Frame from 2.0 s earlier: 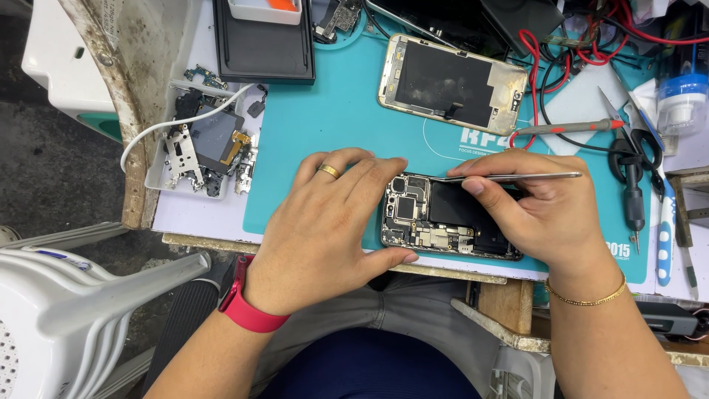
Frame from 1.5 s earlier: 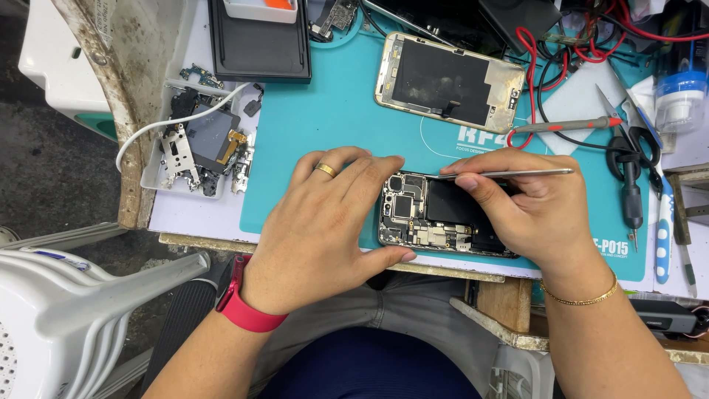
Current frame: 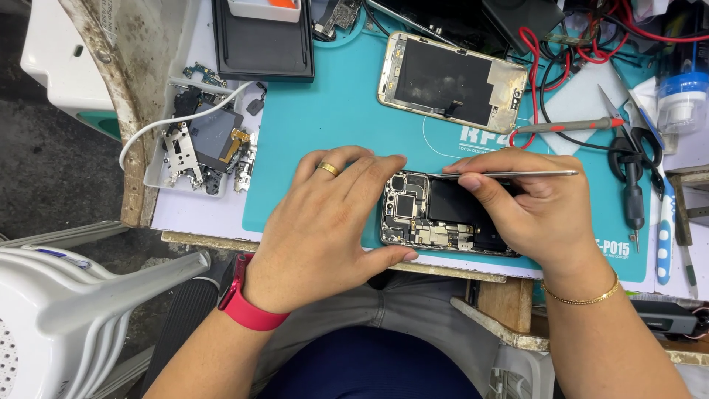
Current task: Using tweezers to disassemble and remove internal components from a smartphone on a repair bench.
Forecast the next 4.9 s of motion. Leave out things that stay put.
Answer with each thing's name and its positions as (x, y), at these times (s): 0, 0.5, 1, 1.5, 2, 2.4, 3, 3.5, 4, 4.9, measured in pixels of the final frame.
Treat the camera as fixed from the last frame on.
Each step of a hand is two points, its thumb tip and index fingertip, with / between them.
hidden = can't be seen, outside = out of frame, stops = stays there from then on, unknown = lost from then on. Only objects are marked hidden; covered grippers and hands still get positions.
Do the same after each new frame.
metal tweezers: (505, 174) (521, 182) (517, 193) (500, 179) (496, 185) (494, 185) (495, 182) (502, 182) (495, 182) (521, 169)
left hand: (418, 259)/(399, 162) (422, 251)/(403, 167) (394, 220)/(418, 201) (423, 250)/(400, 169) (422, 250)/(399, 170) (422, 248)/(399, 171) (422, 247)/(399, 171) (422, 248)/(398, 172) (423, 248)/(398, 171) (413, 264)/(408, 180)
right hand: (462, 171)/(460, 174) (475, 185)/(472, 183) (470, 194)/(468, 184) (464, 178)/(459, 174) (461, 184)/(459, 180) (458, 181)/(455, 182) (457, 180)/(456, 179) (462, 178)/(459, 179) (457, 180)/(454, 180) (482, 172)/(472, 166)

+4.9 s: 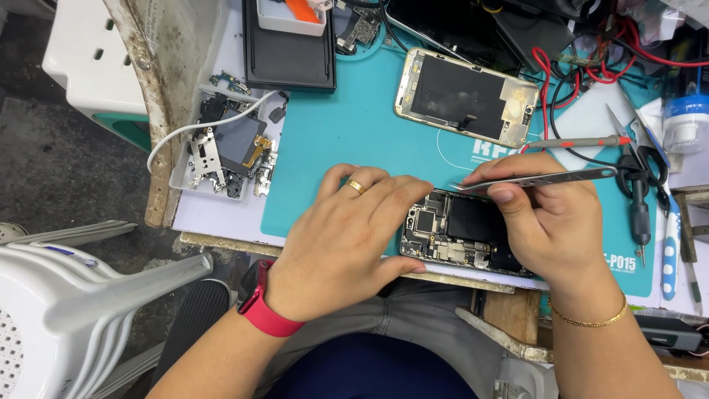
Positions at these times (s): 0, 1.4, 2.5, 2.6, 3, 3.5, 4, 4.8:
metal tweezers: (534, 181) (536, 192) (510, 193) (510, 193) (504, 196) (507, 184) (517, 186) (505, 198)
right hand: (497, 183)/(486, 177) (478, 188)/(474, 182) (461, 194)/(460, 192) (461, 192)/(459, 191) (458, 193)/(453, 192) (459, 187)/(454, 189) (465, 191)/(465, 187) (460, 196)/(458, 192)

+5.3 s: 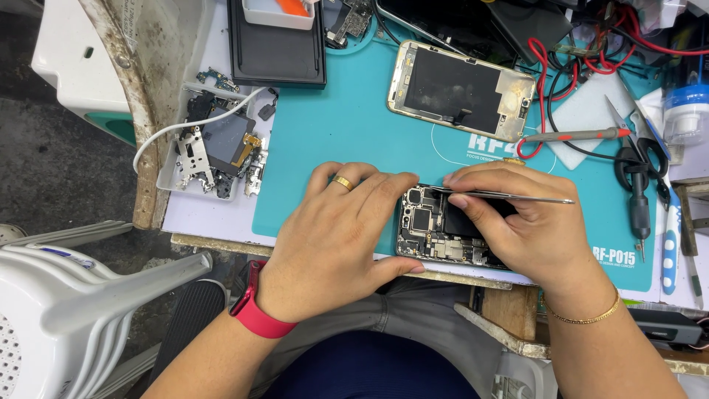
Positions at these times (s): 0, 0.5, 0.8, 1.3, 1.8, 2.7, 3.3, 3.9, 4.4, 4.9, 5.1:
metal tweezers: (501, 196) (498, 198) (500, 194) (510, 182) (502, 191) (496, 195) (513, 183) (516, 182) (507, 184) stops
left hand: (426, 273)/(409, 182) (427, 273)/(410, 181) (426, 275)/(411, 182) (427, 273)/(410, 185) (425, 272)/(410, 183) (428, 274)/(411, 182) (438, 271)/(415, 177) (399, 186)/(447, 166) (398, 180)/(438, 161) (421, 338)/(468, 342) (420, 261)/(413, 215)

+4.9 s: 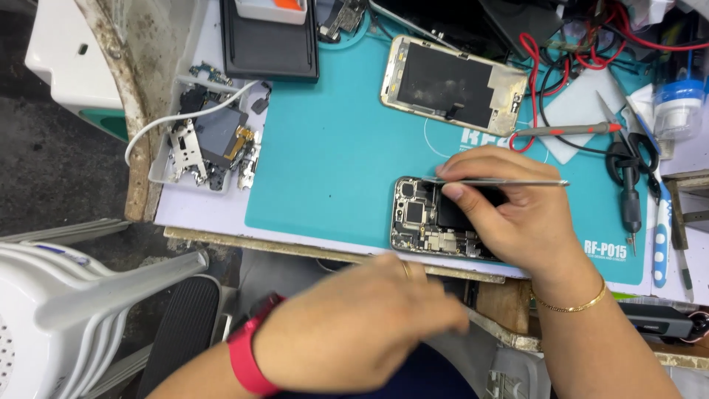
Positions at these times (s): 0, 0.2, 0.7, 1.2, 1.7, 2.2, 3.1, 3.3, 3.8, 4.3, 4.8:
metal tweezers: (496, 182) (499, 180) (497, 181) (496, 180) (491, 181) (482, 179) (495, 184) (495, 183) (492, 188) (490, 185) (491, 175)
left hand: (413, 329)/(460, 332) (412, 251)/(405, 206) (417, 261)/(398, 170) stops

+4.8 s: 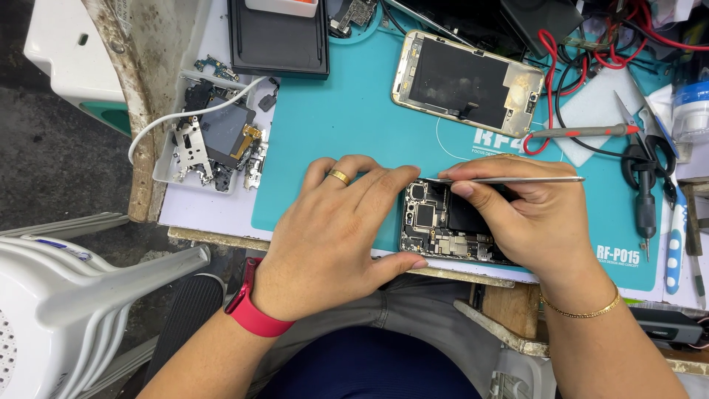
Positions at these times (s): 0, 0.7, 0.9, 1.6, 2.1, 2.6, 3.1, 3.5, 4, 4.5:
metal tweezers: (505, 180) (510, 187) (504, 190) (513, 189) (501, 190) (504, 181) (536, 179) (557, 175) (487, 268) (576, 205)
left hand: (430, 265)/(411, 175) (428, 266)/(410, 176) (430, 266)/(411, 175) (430, 266)/(411, 175) (426, 265)/(412, 175) (430, 265)/(412, 174) (429, 266)/(412, 174) (435, 267)/(413, 174) (409, 223)/(412, 186) (421, 285)/(443, 291)
right hand: (456, 178)/(450, 180) (460, 185)/(453, 183) (453, 187)/(450, 183) (461, 186)/(456, 183) (452, 187)/(447, 179) (455, 179)/(449, 179) (478, 174)/(474, 172) (497, 172)/(492, 165) (431, 246)/(430, 233) (505, 188)/(510, 171)

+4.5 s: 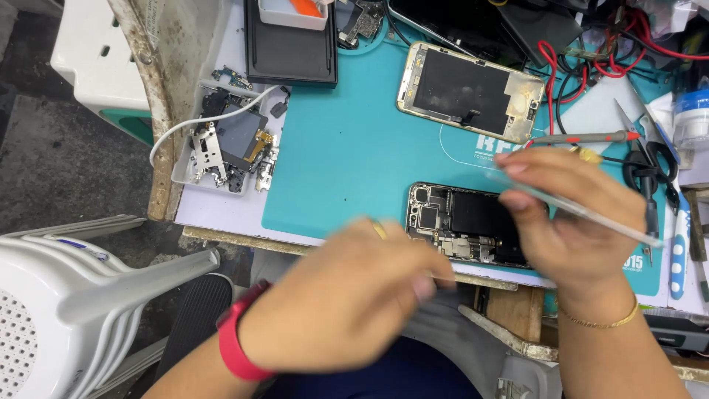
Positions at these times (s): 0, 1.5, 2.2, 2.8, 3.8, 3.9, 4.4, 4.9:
metal tweezers: (574, 207) (531, 186) (536, 185) (535, 184) (524, 190) (514, 191) (508, 189) (503, 190)
left hand: (424, 282)/(445, 289) (427, 264)/(415, 184) stops
right hand: (505, 190)/(510, 174) (482, 186)/(482, 189) (485, 184)/(485, 189) (484, 184)/(485, 187) (473, 189)/(475, 189) (463, 188)/(465, 189) (461, 186)/(460, 186) (456, 187)/(455, 184)

